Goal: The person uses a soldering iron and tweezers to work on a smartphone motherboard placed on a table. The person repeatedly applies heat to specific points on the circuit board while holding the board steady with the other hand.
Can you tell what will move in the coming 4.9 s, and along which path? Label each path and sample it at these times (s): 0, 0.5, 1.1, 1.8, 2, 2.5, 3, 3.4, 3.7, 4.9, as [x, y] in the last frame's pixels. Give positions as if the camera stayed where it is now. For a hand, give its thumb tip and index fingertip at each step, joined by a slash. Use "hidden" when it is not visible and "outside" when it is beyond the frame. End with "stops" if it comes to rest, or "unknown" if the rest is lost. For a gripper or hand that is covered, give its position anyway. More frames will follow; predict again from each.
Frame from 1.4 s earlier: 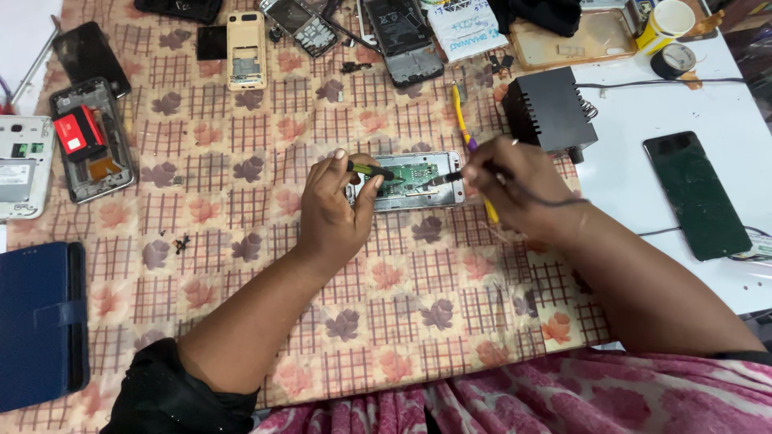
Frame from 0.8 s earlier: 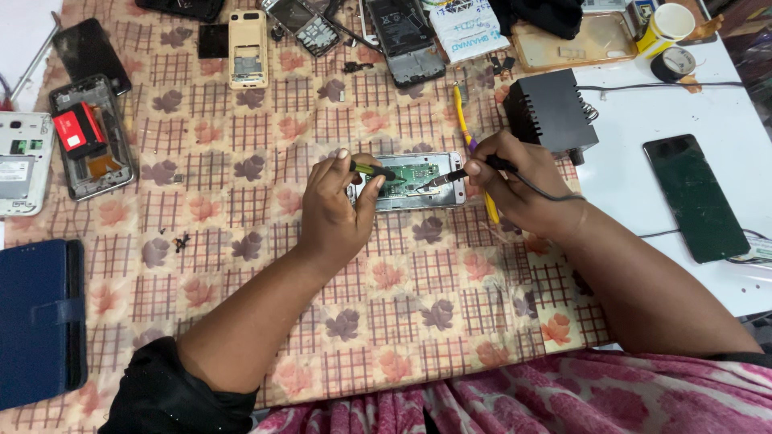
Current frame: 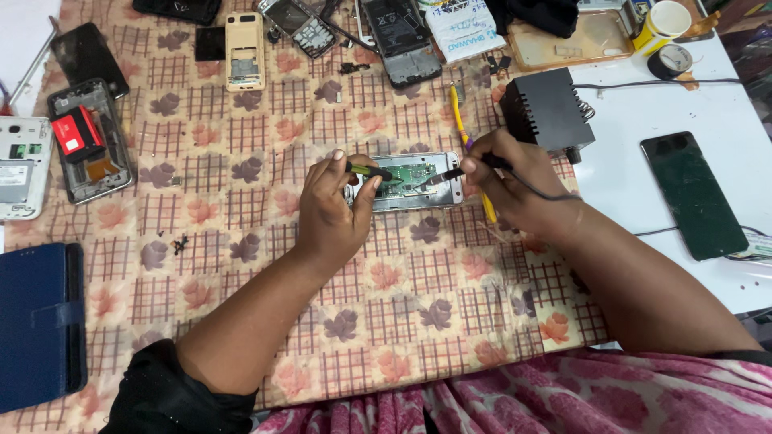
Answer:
black corded soldering iron: [464, 170] [463, 169] [463, 167] [461, 178] [458, 179] [467, 172] [446, 167] [437, 162] [436, 162] [457, 149]
left hand: [373, 179]/[341, 152] [374, 178]/[343, 150] [373, 179]/[345, 150] [375, 179]/[347, 155] [375, 179]/[352, 158] [386, 184]/[362, 164] [373, 191]/[353, 178] [362, 191]/[348, 175] [359, 189]/[346, 174] [364, 179]/[338, 160]
right hand: [466, 165]/[476, 158] [464, 166]/[475, 159] [465, 161]/[474, 157] [453, 189]/[468, 171] [449, 189]/[464, 173] [462, 167]/[470, 155] [442, 156]/[456, 141] [434, 155]/[460, 144] [438, 152]/[460, 142] [463, 137]/[470, 131]

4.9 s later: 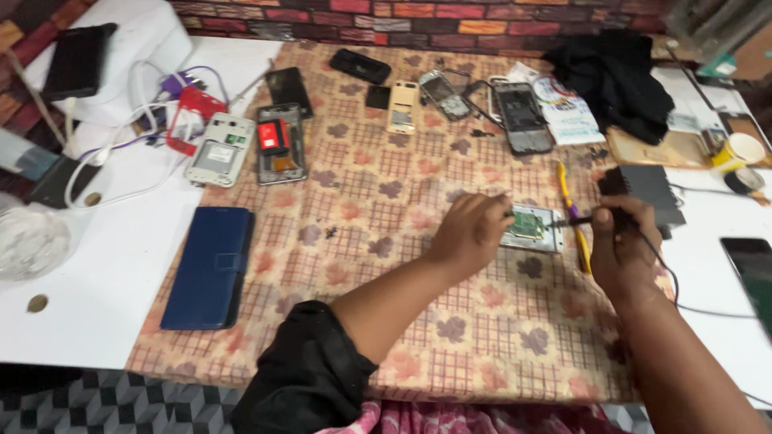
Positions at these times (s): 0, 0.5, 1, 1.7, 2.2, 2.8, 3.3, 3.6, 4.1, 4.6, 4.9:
black corded soldering iron: [592, 218] [635, 166] [610, 188] [663, 186] [710, 185] [671, 213] [761, 159] outside [633, 232] [627, 241] [627, 239]
green and black tweezers: hidden [490, 204] [496, 204] [535, 204] [533, 203] [539, 209] [537, 208] [533, 209] [537, 208] [541, 209] [544, 209]
left hand: [511, 222]/[507, 199] [493, 212]/[489, 189] [493, 213]/[491, 187] [533, 214]/[534, 190] [532, 214]/[532, 189] [535, 220]/[539, 191] [532, 219]/[532, 187] [531, 220]/[531, 191] [533, 220]/[536, 190] [535, 220]/[543, 188] [537, 221]/[549, 191]
right hand: [600, 209]/[607, 206] [628, 160]/[632, 157] [615, 185]/[627, 174] [755, 98]/[769, 91] [750, 172]/[740, 166] [698, 212]/[694, 209] outside outside [652, 236]/[657, 226] [640, 243]/[643, 232] [636, 241]/[640, 231]

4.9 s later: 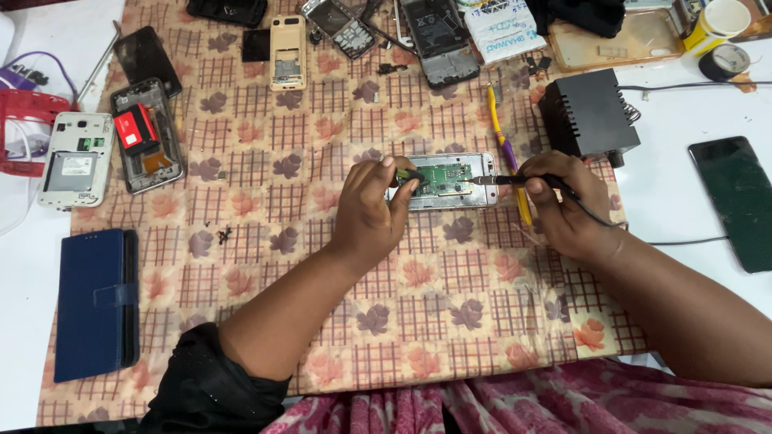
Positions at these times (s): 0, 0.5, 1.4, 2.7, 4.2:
black corded soldering iron: [521, 180] [517, 180] [513, 181] [509, 186] [507, 190]
green and black tweezers: [405, 174] [406, 174] [407, 174] [409, 175] [392, 166]
left hand: [412, 182]/[390, 158] [413, 183]/[391, 160] [413, 184]/[393, 162] [414, 185]/[395, 161] [399, 175]/[373, 150]
right hand: [531, 180]/[535, 166] [529, 179]/[533, 168] [523, 182]/[530, 172] [514, 188]/[519, 177] [514, 200]/[518, 190]

